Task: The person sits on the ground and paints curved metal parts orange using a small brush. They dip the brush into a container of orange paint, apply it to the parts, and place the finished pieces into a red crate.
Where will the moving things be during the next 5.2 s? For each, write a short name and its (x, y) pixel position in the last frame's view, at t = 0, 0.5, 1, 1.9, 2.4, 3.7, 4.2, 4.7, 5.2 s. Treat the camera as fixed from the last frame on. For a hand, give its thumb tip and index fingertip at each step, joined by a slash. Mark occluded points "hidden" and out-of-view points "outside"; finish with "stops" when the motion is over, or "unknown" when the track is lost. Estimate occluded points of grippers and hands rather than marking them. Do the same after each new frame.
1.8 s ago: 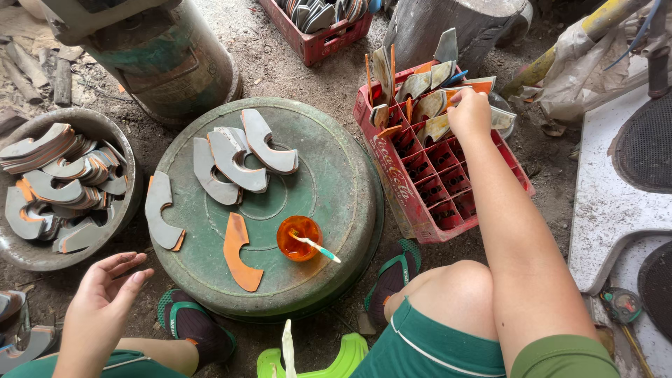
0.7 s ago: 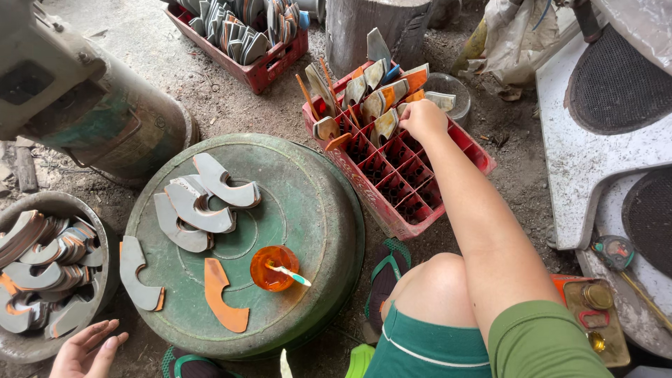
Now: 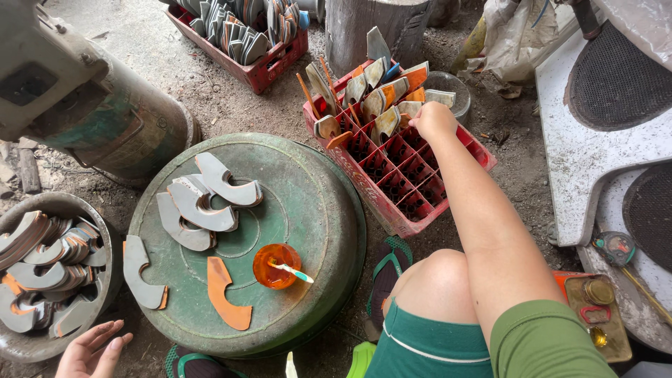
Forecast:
orange curved flat piece: (218, 295) (218, 295) (218, 295) (195, 312) (186, 334) (200, 320) (203, 318) (203, 316) (184, 322)
green and white toothbrush: (292, 271) (292, 271) (292, 271) (271, 291) (272, 269) (303, 271) (300, 278) stops
left hand: (116, 340)/(108, 325) (118, 341)/(107, 329) (174, 281)/(170, 271) (213, 324)/(207, 316) (219, 332)/(220, 314) (207, 331)/(218, 313) (209, 330)/(221, 312) (211, 330)/(222, 312) (198, 338)/(207, 319)
right hand: (411, 124)/(417, 124) (418, 122)/(422, 122) (373, 148)/(399, 152) (261, 292)/(264, 283) (279, 282)/(277, 276) (314, 297)/(315, 290) (311, 297)/(313, 291) (309, 294)/(313, 286) (299, 298)/(305, 292)

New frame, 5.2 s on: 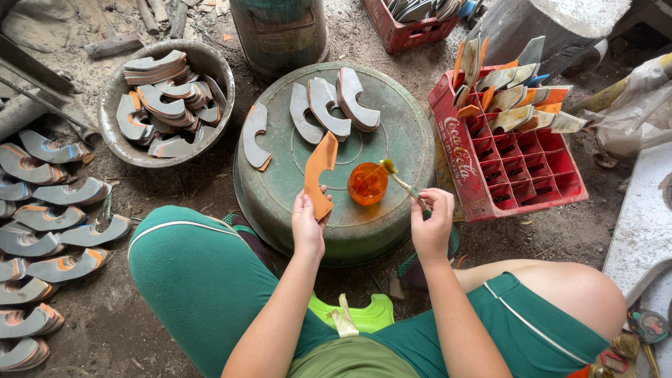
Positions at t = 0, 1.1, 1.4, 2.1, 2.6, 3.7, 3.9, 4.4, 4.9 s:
orange curved flat piece: (314, 171) (324, 174) (325, 176) (331, 177) (339, 181) stops
green and white toothbrush: (406, 187) (417, 177) (391, 195) (391, 190) (373, 195) (374, 194) (381, 190) (386, 186) (386, 183)
left hand: (304, 196)/(314, 187) (312, 195)/(322, 187) (314, 196)/(325, 189) (320, 197)/(329, 188) (325, 200)/(334, 194) (326, 197)/(334, 191) stops
right hand: (413, 200)/(422, 197) (421, 202)/(424, 193) (399, 210)/(404, 205) (399, 209)/(392, 204) (385, 210)/(387, 200) (385, 209)/(388, 201) (390, 209)/(393, 200) (394, 205)/(397, 196) (394, 201)/(397, 192)

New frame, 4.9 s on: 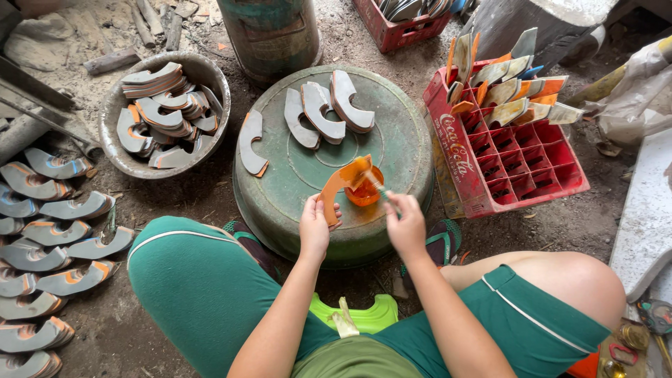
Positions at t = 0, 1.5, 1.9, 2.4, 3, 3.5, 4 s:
orange curved flat piece: (336, 183) (325, 170) (336, 174) (332, 168) (337, 186) (335, 180) (335, 177)
green and white toothbrush: (379, 186) (373, 192) (392, 178) (383, 184) (404, 178) (384, 192) (390, 186)
left hand: (320, 200)/(329, 195) (310, 193)/(320, 188) (316, 192)/(325, 190) (310, 182)/(323, 183) (313, 204)/(327, 184) (310, 197)/(323, 179) (311, 193)/(321, 175)
right hand: (388, 204)/(390, 194) (381, 210)/(385, 201) (393, 199)/(396, 190) (388, 199)/(392, 189) (412, 195)/(413, 186) (402, 204)/(401, 198) (408, 197)/(408, 195)

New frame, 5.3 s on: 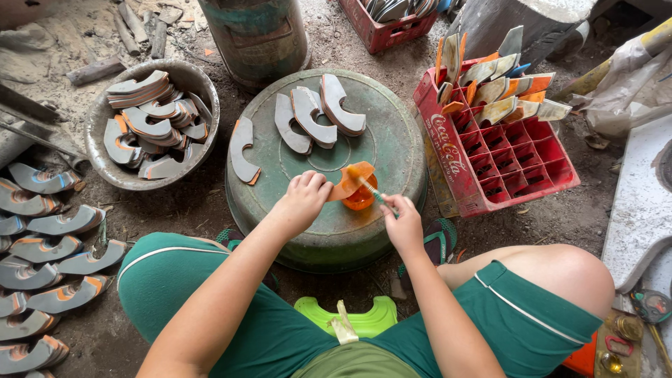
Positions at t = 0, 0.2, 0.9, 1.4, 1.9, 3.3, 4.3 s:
green and white toothbrush: (376, 193) (367, 195) (371, 194) (392, 184) (365, 203) (393, 183) (402, 178)
right hand: (383, 206)/(384, 198) (377, 209)/(380, 200) (382, 206)/(384, 198) (392, 203)/(396, 198) (379, 215)/(381, 205) (397, 202)/(400, 194) (407, 195)/(411, 186)

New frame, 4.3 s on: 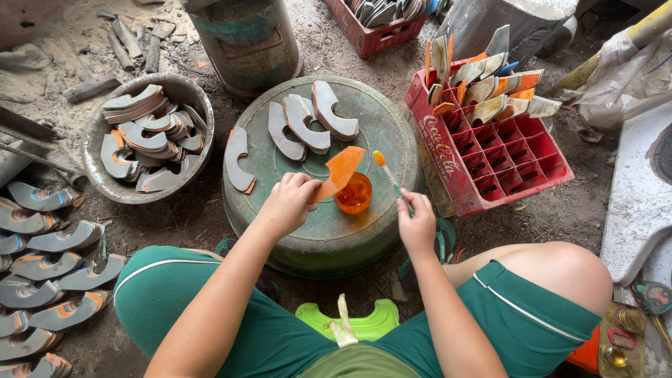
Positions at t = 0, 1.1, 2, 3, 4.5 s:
orange curved flat piece: (331, 184) (307, 167) (344, 195) (326, 188) (340, 186)
green and white toothbrush: (394, 182) (397, 187) (391, 165) (358, 198) (363, 207)
left hand: (312, 209)/(318, 183) (291, 180)/(305, 178) (313, 209)/(327, 171) (307, 207)/(303, 175) (311, 193)/(317, 172)
right hand: (399, 199)/(402, 190) (404, 206)/(405, 197) (389, 192)/(384, 193) (373, 199)/(372, 200) (378, 218)/(380, 212)

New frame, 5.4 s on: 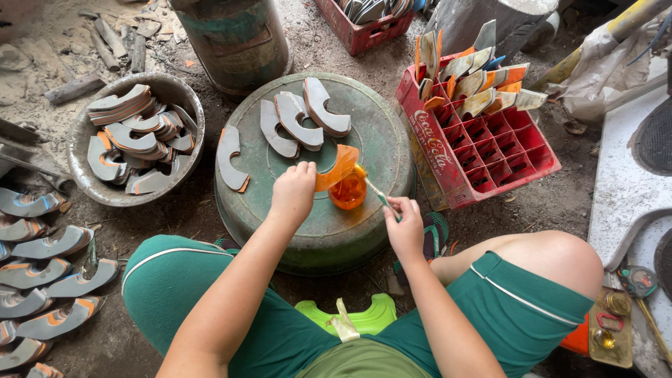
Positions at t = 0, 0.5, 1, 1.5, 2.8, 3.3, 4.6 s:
green and white toothbrush: (378, 193) (387, 189) (361, 200) (381, 179) (381, 181) (393, 167) (390, 170)
left hand: (307, 186)/(312, 163) (300, 183)/(306, 165) (304, 184)/(313, 162) (306, 186)/(315, 165) (311, 193)/(314, 160) (312, 195)/(315, 162) (319, 202)/(311, 183)
right hand: (385, 208)/(389, 201) (389, 208)/(394, 199) (378, 209)/(380, 202) (387, 194)/(389, 187) (389, 195)/(392, 187) (397, 186)/(399, 179) (389, 192)/(398, 183)

